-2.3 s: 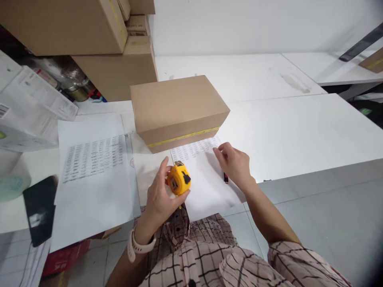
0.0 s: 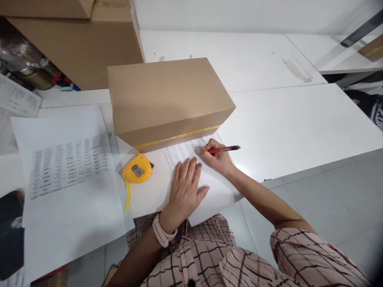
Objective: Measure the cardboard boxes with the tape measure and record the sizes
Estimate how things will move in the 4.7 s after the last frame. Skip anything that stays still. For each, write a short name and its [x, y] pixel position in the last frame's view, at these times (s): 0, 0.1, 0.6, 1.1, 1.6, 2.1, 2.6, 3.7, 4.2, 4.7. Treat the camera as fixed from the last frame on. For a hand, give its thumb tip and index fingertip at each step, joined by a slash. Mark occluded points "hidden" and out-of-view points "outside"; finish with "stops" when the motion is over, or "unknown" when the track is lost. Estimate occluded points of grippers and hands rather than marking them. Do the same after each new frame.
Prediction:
yellow tape measure: [138, 170] [138, 170] [138, 170] [138, 170] [138, 170] [138, 170] [142, 167] [85, 188] [58, 103] [69, 87]
red and black pen: [221, 149] [222, 150] [223, 149] [223, 149] [223, 149] [239, 150] [232, 154] [248, 162] stops
left hand: [208, 185]/[200, 166] [208, 185]/[200, 166] [208, 185]/[200, 165] [208, 185]/[200, 165] [208, 185]/[200, 165] [205, 185]/[200, 167] [161, 172]/[151, 159] [102, 233]/[61, 175] [53, 105]/[33, 81] [57, 79]/[51, 62]
right hand: [200, 151]/[210, 154] [200, 150]/[210, 154] [201, 150]/[211, 154] [202, 149]/[211, 153] [203, 149]/[211, 153] [218, 142]/[221, 145] [242, 149]/[229, 140] [291, 125]/[296, 132] [208, 74]/[212, 73] [205, 75]/[202, 83]

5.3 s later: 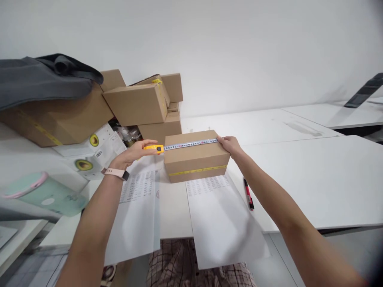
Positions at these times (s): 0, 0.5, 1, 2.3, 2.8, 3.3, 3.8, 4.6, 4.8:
yellow tape measure: [154, 149] [191, 216] [164, 180] [179, 189] [157, 176] [174, 169] [210, 186] [209, 186] [180, 194]
cardboard box with yellow tape: [196, 155] [194, 158] [192, 156] [189, 153] [196, 154] [204, 154] [197, 149] stops
left hand: [158, 153]/[158, 144] [191, 202]/[195, 187] [169, 172]/[169, 167] [179, 179]/[179, 174] [157, 168]/[156, 163] [181, 164]/[173, 154] [214, 182]/[207, 174] [213, 186]/[207, 176] [189, 197]/[183, 178]
right hand: [215, 138]/[220, 144] [199, 127]/[201, 132] [200, 130]/[205, 137] [205, 116]/[202, 125] [218, 163]/[218, 154] [221, 129]/[217, 135] [214, 127]/[204, 124] [209, 130]/[201, 126] [205, 137]/[206, 129]

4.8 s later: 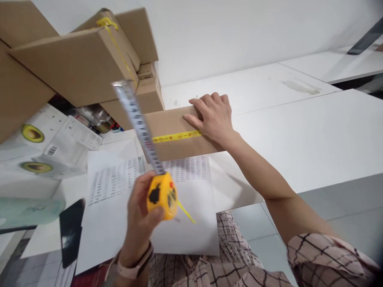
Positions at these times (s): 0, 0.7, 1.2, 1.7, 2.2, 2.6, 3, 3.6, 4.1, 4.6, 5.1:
yellow tape measure: [162, 196] [174, 206] [186, 196] [183, 215] [196, 206] [170, 111] [178, 113] [172, 111] stops
red and black pen: [252, 166] [252, 166] [252, 166] [252, 166] [252, 166] [247, 161] [254, 155] [263, 154] [234, 153] [228, 155] [227, 157]
cardboard box with yellow tape: [181, 135] [191, 121] [194, 118] stops
white printed record sheet: [187, 204] [187, 204] [214, 191] [216, 189] stops
left hand: [171, 202]/[164, 174] [174, 199]/[170, 193] [188, 192]/[181, 184] [186, 222]/[188, 202] [199, 216]/[195, 177] [180, 126]/[170, 97] [186, 121]/[182, 107] [216, 182]/[213, 157] [213, 178]/[210, 154] [208, 171]/[210, 162] [209, 171]/[210, 162]
right hand: [187, 115]/[188, 103] [205, 129]/[204, 116] [223, 170]/[219, 163] [228, 174]/[222, 163] [216, 192]/[209, 184] [245, 160]/[246, 158] [254, 157]/[252, 153] [245, 158]/[239, 151] [218, 148]/[218, 155] [213, 158]/[221, 163] [212, 158]/[220, 163]

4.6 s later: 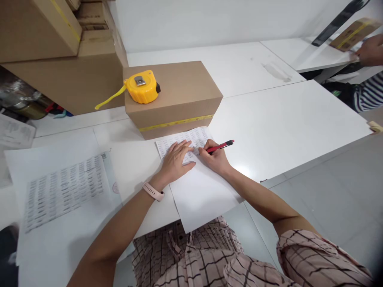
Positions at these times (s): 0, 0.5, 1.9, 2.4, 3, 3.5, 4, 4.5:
red and black pen: [217, 147] [215, 149] [216, 147] [217, 147] [219, 146] [225, 146] [219, 149] [214, 155]
white printed record sheet: [199, 178] [199, 178] [199, 178] [199, 178] [198, 178] [198, 179] [206, 186] [206, 186]
left hand: [192, 162]/[193, 152] [193, 162]/[193, 153] [193, 162]/[193, 152] [193, 162]/[194, 152] [193, 163]/[193, 153] [193, 162]/[193, 154] [158, 107]/[143, 84] [161, 90]/[139, 74]
right hand: [198, 149]/[207, 154] [197, 149]/[206, 154] [199, 148]/[207, 153] [199, 147]/[208, 153] [202, 145]/[210, 151] [218, 136]/[211, 134] [220, 143]/[210, 139] [220, 144]/[206, 136]

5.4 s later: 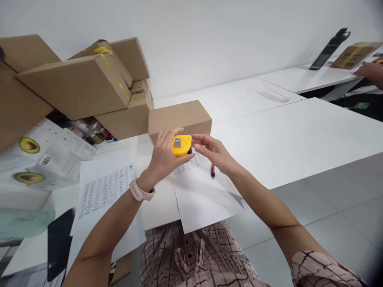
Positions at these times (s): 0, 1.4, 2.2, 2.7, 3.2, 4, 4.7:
yellow tape measure: [181, 145] [132, 122] [132, 121] [119, 138] [121, 143] [197, 217] [200, 185]
cardboard box with yellow tape: [180, 120] [180, 120] [177, 127] [174, 137] [175, 142] [172, 144] [172, 144]
left hand: [193, 153]/[184, 132] [136, 116]/[129, 117] [138, 113]/[130, 117] [126, 132]/[116, 135] [128, 136]/[116, 138] [201, 221]/[201, 198] [200, 175]/[202, 171]
right hand: [194, 145]/[189, 137] [201, 107]/[203, 113] [196, 104]/[203, 113] [197, 111]/[205, 119] [199, 113]/[204, 119] [161, 123]/[170, 124] [171, 110]/[173, 119]

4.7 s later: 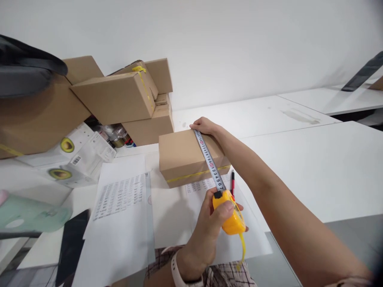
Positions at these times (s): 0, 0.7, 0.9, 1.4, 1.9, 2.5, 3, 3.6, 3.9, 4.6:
yellow tape measure: [228, 211] [165, 192] [155, 171] [190, 184] [213, 199] [215, 205] [215, 205] [216, 204] [215, 205] [211, 217]
cardboard box with yellow tape: [193, 157] [194, 155] [192, 154] [188, 136] [187, 135] [186, 136] [186, 139] [187, 138] [186, 139] [191, 153]
left hand: [231, 201]/[228, 193] [168, 189]/[161, 177] [158, 167]/[153, 159] [194, 182]/[189, 171] [219, 196]/[212, 189] [222, 204]/[215, 193] [224, 205]/[215, 195] [224, 207]/[215, 193] [223, 210]/[214, 194] [223, 231]/[210, 204]
right hand: [199, 126]/[198, 133] [227, 145]/[222, 138] [215, 134]/[215, 131] [205, 109]/[200, 110] [200, 115]/[190, 109] [199, 118]/[190, 114] [195, 116]/[192, 118] [190, 113]/[193, 117] [191, 112]/[193, 118] [210, 154]/[205, 147]

